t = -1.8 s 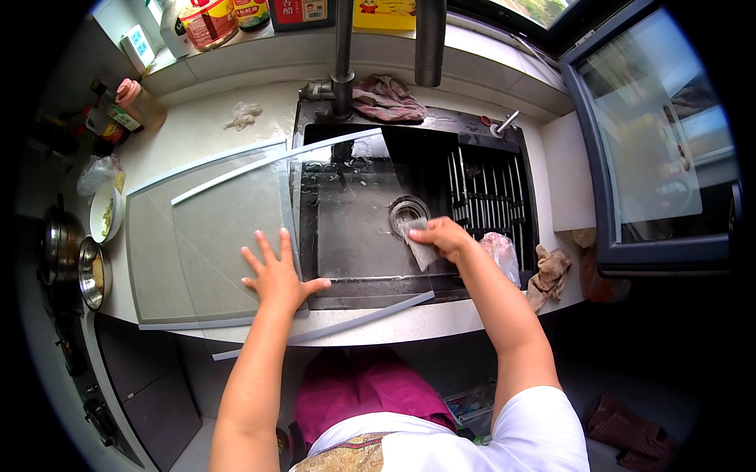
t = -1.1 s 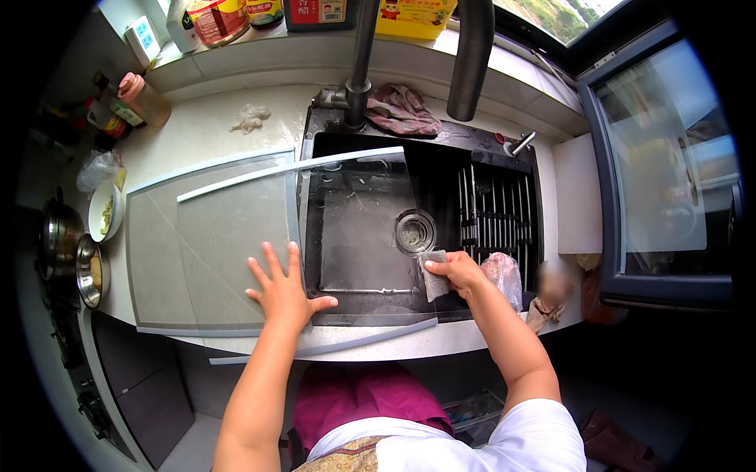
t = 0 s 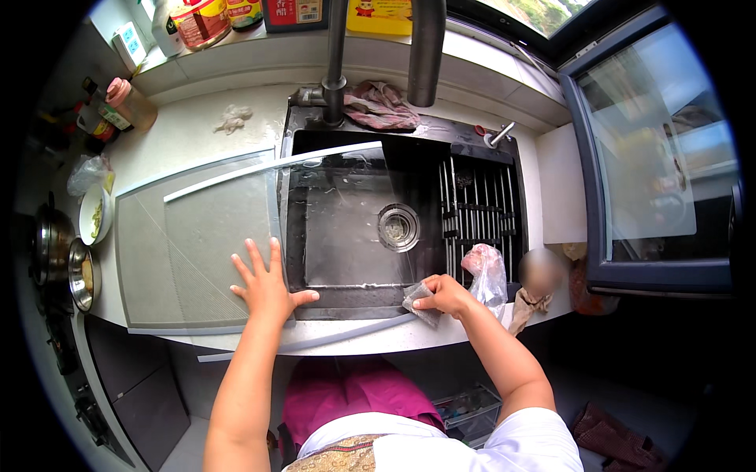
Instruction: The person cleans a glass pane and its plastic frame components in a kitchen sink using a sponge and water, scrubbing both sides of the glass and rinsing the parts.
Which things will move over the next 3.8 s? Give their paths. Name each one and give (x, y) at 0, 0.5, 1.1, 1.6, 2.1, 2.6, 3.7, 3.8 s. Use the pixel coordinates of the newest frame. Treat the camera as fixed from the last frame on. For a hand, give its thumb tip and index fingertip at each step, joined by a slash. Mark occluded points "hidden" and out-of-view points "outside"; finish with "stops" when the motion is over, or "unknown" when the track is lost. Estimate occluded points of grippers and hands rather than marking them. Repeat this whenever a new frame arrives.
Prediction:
clear glass pane with plastic edge strips: (286, 245) (285, 246) (283, 251) (280, 252) (267, 255) (265, 248) (264, 260) (265, 259)
gray scouring sponge: (421, 302) (370, 180) (352, 176) (352, 205) (346, 264) (224, 274) (293, 233) (278, 256)
left hand: (314, 300)/(271, 241) (314, 300)/(271, 240) (319, 299)/(276, 239) (318, 298)/(275, 240) (276, 316)/(241, 258) (226, 327)/(204, 297) stops
right hand: (413, 303)/(410, 294) (363, 194)/(393, 170) (340, 196)/(359, 164) (344, 225)/(358, 191) (345, 280)/(353, 243) (227, 293)/(219, 260) (282, 248)/(297, 218) (273, 263)/(284, 232)

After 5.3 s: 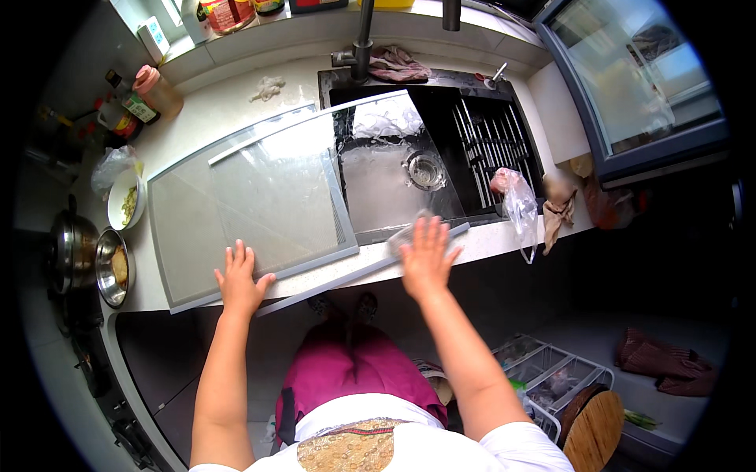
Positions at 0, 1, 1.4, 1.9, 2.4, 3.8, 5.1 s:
clear glass pane with plastic edge strips: (333, 196) (321, 200) (320, 200) (325, 199) (329, 198) (299, 203) (326, 197)
gray scouring sponge: (410, 237) (296, 292) (367, 260) (347, 268) (303, 290) (292, 306) (433, 238)
left hand: (270, 280)/(248, 249) (249, 298)/(235, 289) (268, 301)/(274, 307) (263, 297)/(271, 304) (264, 296)/(274, 301) (252, 299)/(263, 304) (234, 296)/(243, 304)
right hand: (404, 247)/(422, 220) (286, 308)/(303, 279) (352, 271)/(383, 252) (325, 281)/(357, 255) (277, 307)/(307, 285) (323, 308)/(305, 307) (438, 237)/(437, 244)

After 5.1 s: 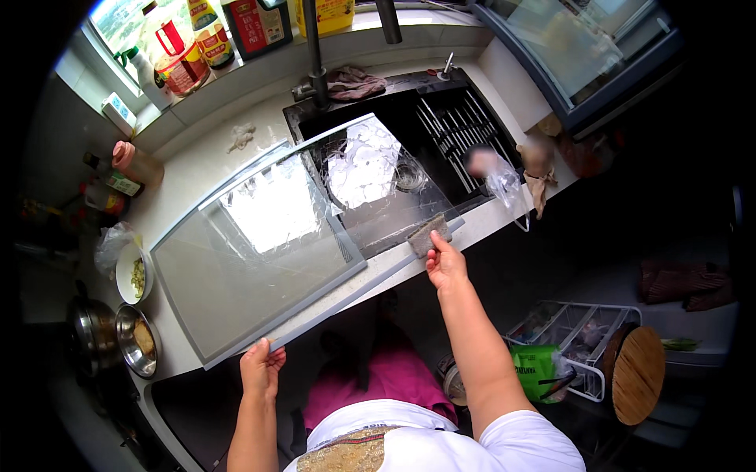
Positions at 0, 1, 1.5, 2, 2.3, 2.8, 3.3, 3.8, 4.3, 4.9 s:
gray scouring sponge: (429, 235) (444, 233) (347, 298) (431, 236) (370, 289) (343, 313) (341, 319) (324, 335) (453, 227) (449, 198)
left hand: (262, 338)/(271, 343) (256, 336)/(266, 343) (267, 338)/(279, 343) (281, 337)/(295, 341) (289, 330)/(305, 333) (271, 306)/(290, 315) (277, 305)/(296, 313) (266, 305)/(282, 316) (244, 305)/(257, 321) (241, 312)/(256, 326)
right hand: (433, 232)/(434, 239) (453, 227)/(455, 231) (357, 290)/(360, 292) (438, 228)/(442, 232) (377, 281)/(383, 280) (346, 309)/(352, 308) (340, 317)/(346, 315) (324, 330)/(330, 328) (455, 219)/(460, 225) (449, 206)/(458, 198)

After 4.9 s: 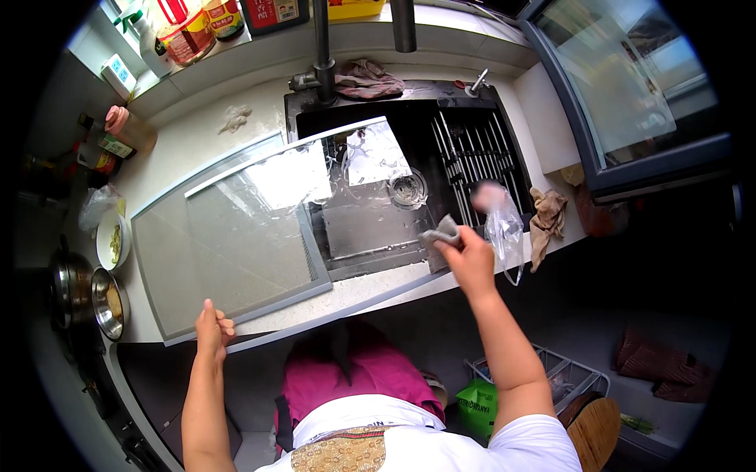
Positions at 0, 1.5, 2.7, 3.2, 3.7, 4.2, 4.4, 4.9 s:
gray scouring sponge: (441, 236) (286, 252) (350, 145) (371, 138) (374, 138) (401, 137) (383, 141) (372, 188)
left hand: (206, 299)/(218, 315) (222, 298)/(235, 314) stops
right hand: (437, 244)/(450, 238) (291, 267)/(289, 238) (329, 165)/(336, 143) (372, 145)/(376, 132) (383, 140)/(380, 133) (406, 123)/(401, 125) (383, 130)/(383, 135) (371, 193)/(375, 188)

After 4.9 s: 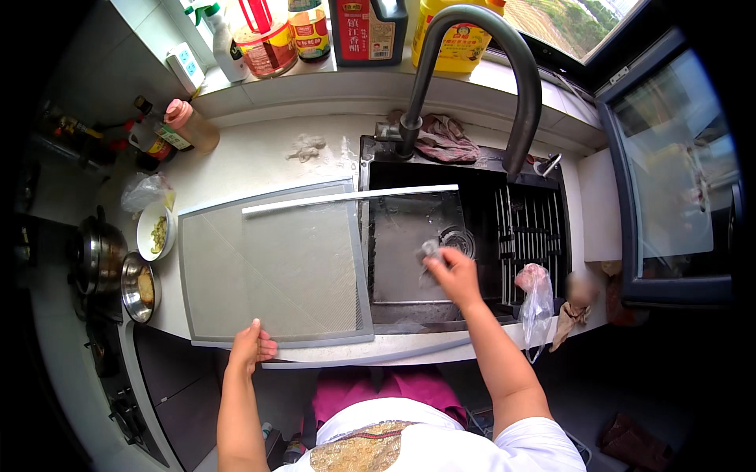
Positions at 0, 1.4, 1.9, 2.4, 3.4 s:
clear glass pane with plastic edge strips: (357, 274) (336, 295) (338, 313) (361, 308) (417, 294)
gray scouring sponge: (430, 256) (416, 212) (351, 150) (465, 200) (421, 244)
left hand: (255, 319)/(265, 337) (264, 371)/(281, 325) (298, 405)/(303, 355) (307, 389)/(314, 345) (411, 379)/(392, 337)
right hand: (429, 261)/(432, 255) (422, 196)/(419, 211) (349, 138)/(351, 154) (495, 172)/(455, 182) (424, 252)/(423, 248)

